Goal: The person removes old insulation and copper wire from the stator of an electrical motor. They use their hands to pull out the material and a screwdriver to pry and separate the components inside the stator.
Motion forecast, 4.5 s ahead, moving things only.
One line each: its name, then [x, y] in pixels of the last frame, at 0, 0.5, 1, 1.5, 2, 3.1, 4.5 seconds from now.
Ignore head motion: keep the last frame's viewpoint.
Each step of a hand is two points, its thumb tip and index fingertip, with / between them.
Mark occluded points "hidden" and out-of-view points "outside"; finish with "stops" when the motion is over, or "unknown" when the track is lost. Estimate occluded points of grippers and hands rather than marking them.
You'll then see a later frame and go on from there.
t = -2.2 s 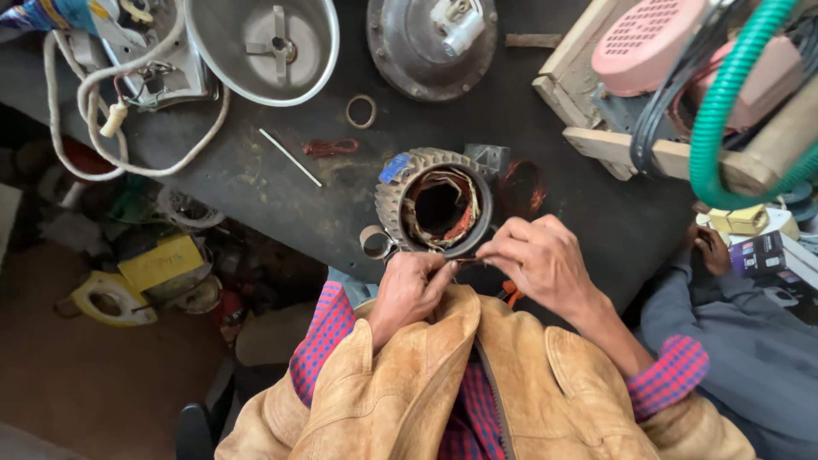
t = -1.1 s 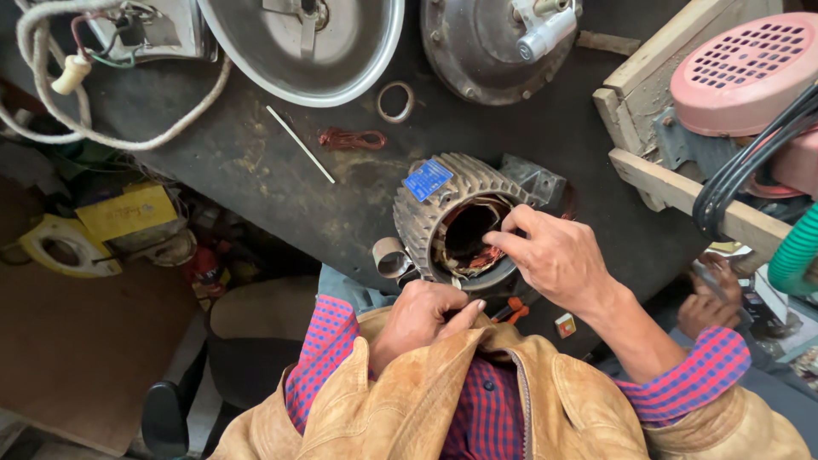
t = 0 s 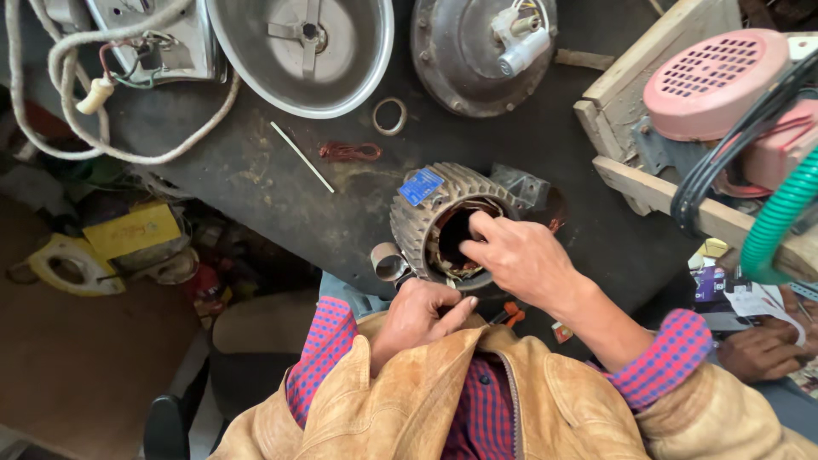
white cloth insulation strip: [450, 284] [454, 303] hidden hidden hidden [457, 338] [457, 337]
left hand: [472, 302]/[446, 317] [470, 316]/[450, 328] [471, 327]/[458, 336] [493, 285]/[480, 306] unknown
right hand: [481, 257]/[474, 254] [465, 263]/[469, 259] [463, 285]/[454, 278] [491, 324]/[490, 314] [491, 317]/[488, 309] [470, 288]/[473, 285] [485, 309]/[479, 301]

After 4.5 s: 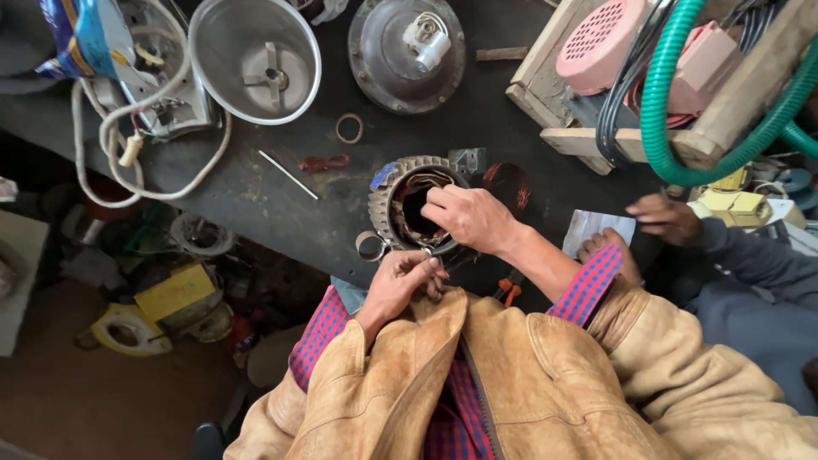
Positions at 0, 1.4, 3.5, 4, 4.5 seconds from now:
white cloth insulation strip: [427, 254] [411, 221] hidden hidden hidden
left hand: [435, 261]/[441, 277] [427, 243]/[424, 249] unknown
right hand: [439, 220]/[433, 215] [432, 183]/[420, 175] [433, 222]/[426, 214] [417, 238]/[408, 227] [415, 221]/[415, 201]

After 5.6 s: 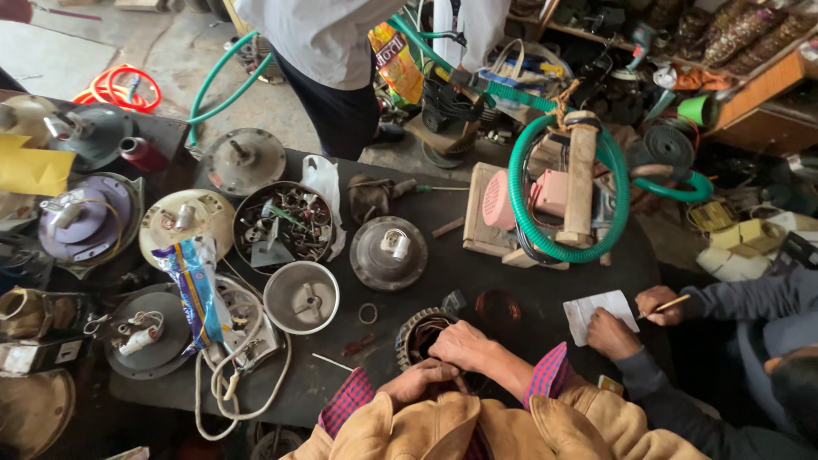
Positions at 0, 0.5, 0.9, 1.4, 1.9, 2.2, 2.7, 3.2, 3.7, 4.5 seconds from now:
white cloth insulation strip: hidden hidden hidden hidden hidden hidden [469, 416] [463, 409] [470, 399] [476, 390]
left hand: [459, 369]/[467, 389] [457, 372]/[465, 392] [456, 376]/[466, 393] [458, 375]/[468, 394] [451, 394]/[464, 405] [460, 406]/[476, 417] [469, 437]/[477, 442] [466, 422]/[453, 419] [475, 412]/[461, 398] [479, 389]/[492, 403]
right hand: [440, 356]/[443, 358] [439, 356]/[444, 356] [442, 356]/[447, 358] [439, 354]/[442, 354] [442, 364]/[444, 365] [452, 365]/[450, 366] [461, 366]/[451, 368] [459, 365]/[455, 366] [454, 354]/[458, 357] [473, 375]/[472, 367]

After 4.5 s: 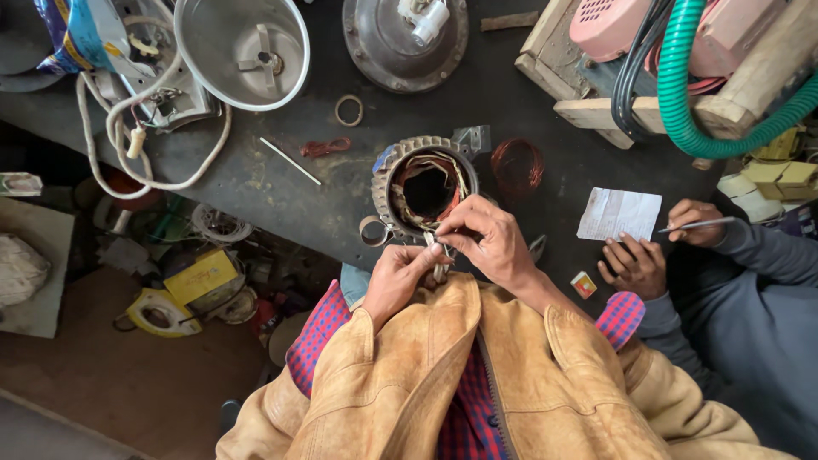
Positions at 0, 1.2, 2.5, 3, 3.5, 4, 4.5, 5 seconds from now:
white cloth insulation strip: [437, 253] [472, 232] [434, 225] [435, 225] [435, 225] [434, 230] [435, 241] [437, 248]
short twisted copper wire piece: hidden [486, 168] [436, 188] hidden hidden hidden hidden hidden
left hand: [440, 251]/[449, 269] [451, 244]/[453, 260] [449, 232]/[447, 248] [450, 233]/[446, 250] [451, 233]/[448, 252] [450, 236]/[451, 255] [444, 249]/[449, 271] [443, 255]/[449, 277]
right hand: [441, 238]/[444, 228] [502, 170]/[499, 161] [454, 178]/[436, 173] [454, 180]/[435, 173] [453, 185]/[435, 180] [430, 196]/[431, 193] [438, 201]/[432, 197] [437, 200]/[437, 199]

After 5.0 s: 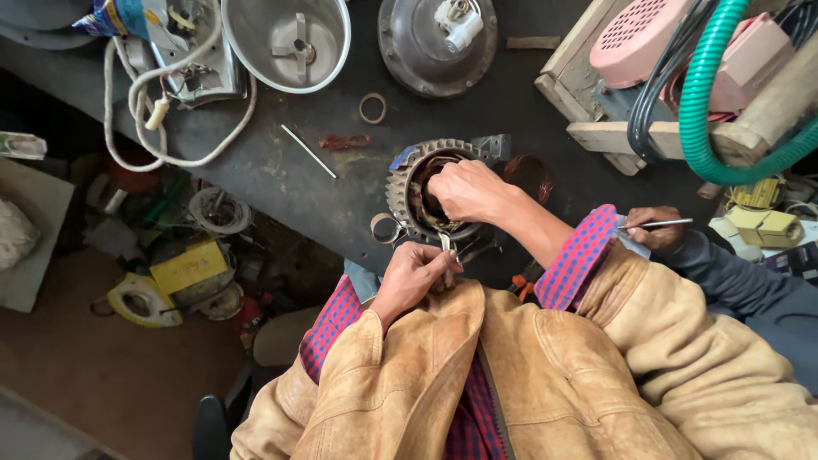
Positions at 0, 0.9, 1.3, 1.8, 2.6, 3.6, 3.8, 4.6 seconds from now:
white cloth insulation strip: [446, 244] [447, 246] [447, 246] [447, 248] [448, 249] [446, 277] [446, 278] [453, 276]
left hand: [452, 252]/[455, 274] [453, 253]/[457, 275] [454, 255]/[457, 276] [455, 256]/[458, 277] [456, 256]/[458, 276] [440, 277]/[449, 272] [435, 279]/[447, 272] [437, 258]/[422, 259]
right hand: [449, 199]/[449, 198] [452, 203]/[444, 201] [453, 203]/[451, 202] [454, 208]/[441, 204] [455, 211]/[443, 206] [447, 208]/[435, 203] [443, 209]/[435, 206] [467, 192]/[474, 175]

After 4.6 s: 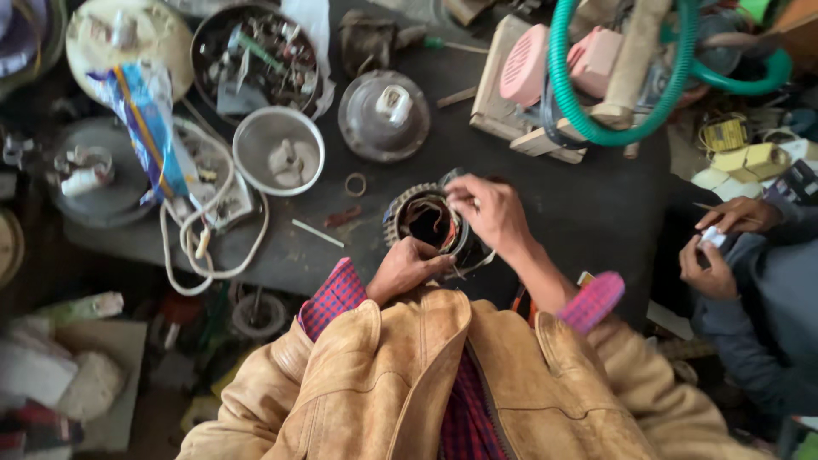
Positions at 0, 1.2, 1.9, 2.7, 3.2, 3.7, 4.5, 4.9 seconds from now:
white cloth insulation strip: [468, 270] [455, 287] [454, 301] [456, 325] [480, 330] [534, 307] [533, 254] [527, 253]
short twisted copper wire piece: hidden [474, 272] hidden hidden [510, 286] [615, 255] hidden hidden
left hand: [450, 260]/[441, 267] [448, 277]/[437, 277] [442, 283]/[438, 280] [444, 292]/[432, 295] [436, 291]/[440, 288] [443, 273]/[451, 266] [476, 292]/[471, 285] [482, 288]/[481, 279]
right hand: [452, 203]/[452, 189] [486, 282]/[488, 281] [465, 283]/[468, 280] [466, 305]/[471, 298] [523, 304]/[522, 296] [624, 282]/[623, 273] [477, 276]/[477, 259] [466, 261]/[465, 266]

